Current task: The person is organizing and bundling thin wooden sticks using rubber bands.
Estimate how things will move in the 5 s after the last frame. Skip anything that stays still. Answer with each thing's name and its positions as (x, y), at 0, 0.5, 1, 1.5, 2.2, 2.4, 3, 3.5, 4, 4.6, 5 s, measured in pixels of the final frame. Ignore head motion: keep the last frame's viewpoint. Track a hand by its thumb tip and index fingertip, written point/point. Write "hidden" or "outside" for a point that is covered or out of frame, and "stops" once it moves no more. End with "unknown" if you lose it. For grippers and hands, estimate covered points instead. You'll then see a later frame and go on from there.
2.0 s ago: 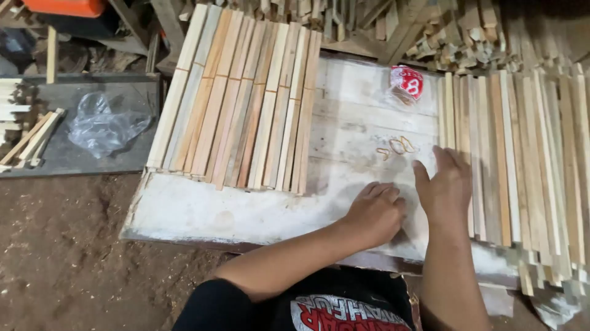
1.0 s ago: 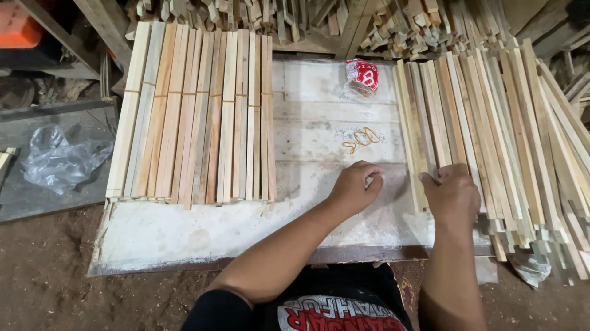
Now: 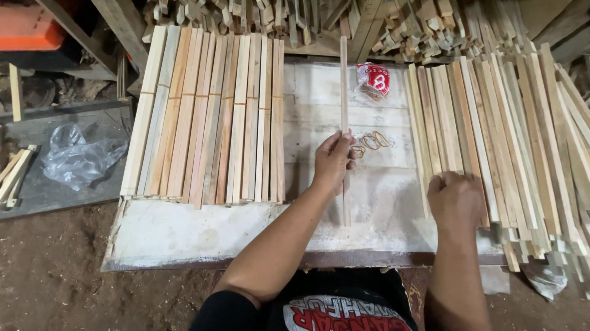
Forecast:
pinkish wooden stick bundle: (345, 131) (357, 131) (349, 133) (345, 130) (338, 159) (333, 157) (336, 160) (343, 163) (348, 160) (348, 161) (354, 162)
tan rubber band: (381, 139) (381, 139) (381, 139) (381, 139) (381, 139) (381, 139) (381, 142) (368, 146) (366, 147) (359, 138) (353, 132)
left hand: (352, 135)/(351, 133) (356, 139)/(356, 136) (353, 137)/(355, 133) (349, 136)/(350, 130) (342, 137)/(346, 138) (335, 134)/(339, 135) (337, 136)/(343, 139) (369, 142)/(357, 143) (367, 146)/(365, 145) (354, 139)/(365, 149) (362, 144)/(370, 157)
right hand: (438, 183)/(442, 186) (371, 175)/(369, 171) (355, 176)/(353, 171) (340, 190)/(336, 190) (340, 213)/(335, 216) (341, 247)/(348, 187) (388, 153)/(390, 147) (375, 154)/(375, 155) (395, 141)/(392, 160) (378, 80)/(379, 59) (367, 73)/(366, 66)

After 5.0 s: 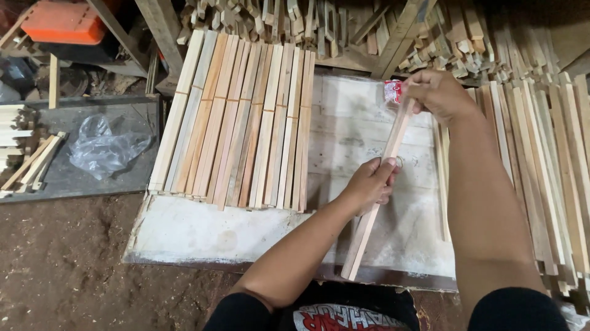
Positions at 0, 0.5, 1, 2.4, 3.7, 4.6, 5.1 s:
pinkish wooden stick bundle: (382, 177) (364, 167) (373, 166) (389, 151) (391, 151) (425, 147) (307, 128)
tan rubber band: (385, 146) (380, 138) (376, 115) hidden hidden hidden (309, 123)
left hand: (392, 160)/(399, 173) (367, 141)/(377, 152) (376, 147)/(381, 162) (389, 160)/(397, 170) (391, 161)/(397, 173) (395, 202)/(393, 196) (254, 234)/(241, 207)
right hand: (403, 89)/(402, 83) (426, 117)/(412, 118) (375, 82)/(406, 55) (399, 109)/(387, 115) (392, 145)/(380, 147) (428, 144)/(420, 146) (322, 79)/(331, 72)

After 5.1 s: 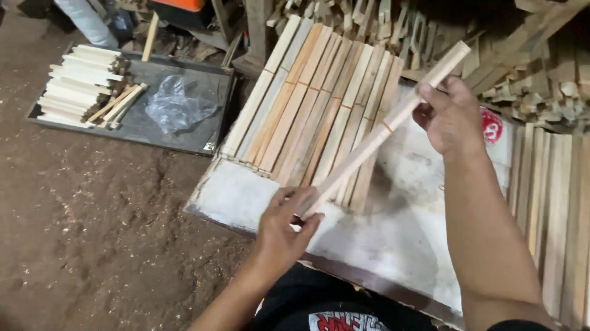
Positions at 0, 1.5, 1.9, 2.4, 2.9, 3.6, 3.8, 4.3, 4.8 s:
pinkish wooden stick bundle: (383, 131) (267, 80) stops
pale yellow wooden stick bundle: (522, 188) (522, 188) (522, 188) (522, 188) (532, 200) (495, 174) (451, 177) (435, 177) (450, 179)
tan rubber band: (388, 127) (271, 70) stops
left hand: (321, 217)/(315, 188) (249, 141)/(234, 125) (408, 223)/(411, 212) (499, 263)/(499, 251) (497, 243)/(499, 236) (489, 204)/(487, 200) (458, 178)/(456, 175) (446, 171)/(441, 168) (454, 175)/(449, 173)
right hand: (422, 86)/(432, 80) (302, 65)/(307, 57) (417, 138)/(425, 127) (509, 258)/(522, 258) (509, 254)/(529, 256) (469, 255)/(474, 255) (490, 253)/(507, 254) (505, 256)/(511, 254) (444, 236)/(446, 232)

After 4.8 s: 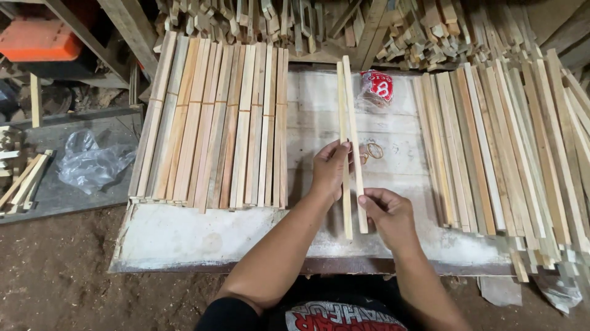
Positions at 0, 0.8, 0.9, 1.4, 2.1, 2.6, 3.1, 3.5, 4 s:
pale yellow wooden stick bundle: (349, 147) (348, 149) (346, 152) (343, 161) (348, 166) (359, 176) (333, 160) (343, 166) (346, 160)
left hand: (353, 142)/(352, 141) (355, 143)/(355, 142) (354, 143)/(354, 142) (347, 140)/(352, 143) (357, 146)/(363, 152) (367, 156)/(375, 163) (336, 135)/(346, 143) (366, 148)/(359, 154) (359, 154)/(357, 158)
right hand: (360, 201)/(363, 196) (342, 216)/(341, 209) (340, 218)/(339, 211) (343, 220)/(340, 218) (388, 142)/(382, 137) (391, 83)/(384, 80) (390, 125)/(389, 126) (376, 152)/(371, 149) (392, 137)/(377, 140)

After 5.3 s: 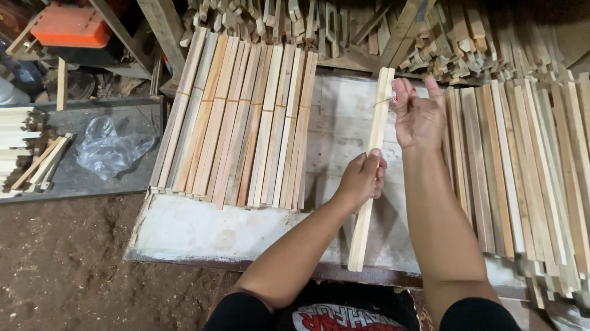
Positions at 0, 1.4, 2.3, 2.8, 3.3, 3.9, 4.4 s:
pale yellow wooden stick bundle: (372, 167) (373, 164) (370, 168) (419, 138) (405, 138) (403, 144) (411, 152)
tan rubber band: (383, 100) (383, 103) (416, 108) (435, 111) (412, 122) (404, 137) hidden
left hand: (376, 150)/(386, 166) (380, 149)/(388, 165) (378, 152)/(383, 167) (401, 175)/(403, 190) (393, 171)/(399, 183) (395, 174)/(400, 186) (401, 180)/(405, 194)
right hand: (415, 97)/(430, 78) (387, 96)/(366, 106) (373, 135)/(363, 140) (454, 86)/(433, 91) (427, 96)/(410, 99) (408, 134)/(406, 136) (402, 146)/(404, 140)

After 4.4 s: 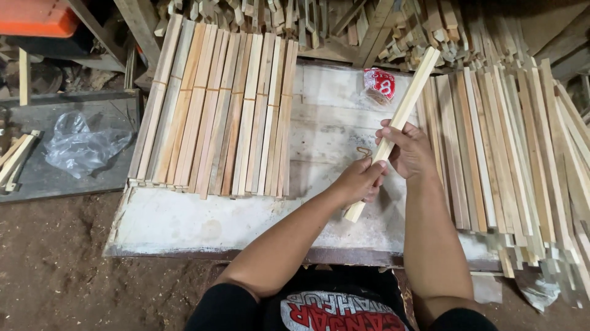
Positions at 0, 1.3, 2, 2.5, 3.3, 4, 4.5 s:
pale yellow wooden stick bundle: (392, 134) (408, 139) (371, 145) (199, 104) (172, 99) (168, 95) (173, 100)
tan rubber band: hidden (411, 133) (375, 140) (203, 91) (174, 84) stops
left hand: (384, 162)/(387, 175) (392, 173)/(391, 180) (321, 230)/(317, 202) (167, 194)/(152, 189) (151, 167)/(139, 166) (155, 173)/(145, 158) (162, 175)/(141, 159)
right hand: (384, 130)/(385, 125) (420, 118)/(421, 125) (395, 106)/(396, 115) (195, 58)/(205, 61) (165, 58)/(173, 50) (159, 95)/(160, 72) (238, 127)/(234, 107)

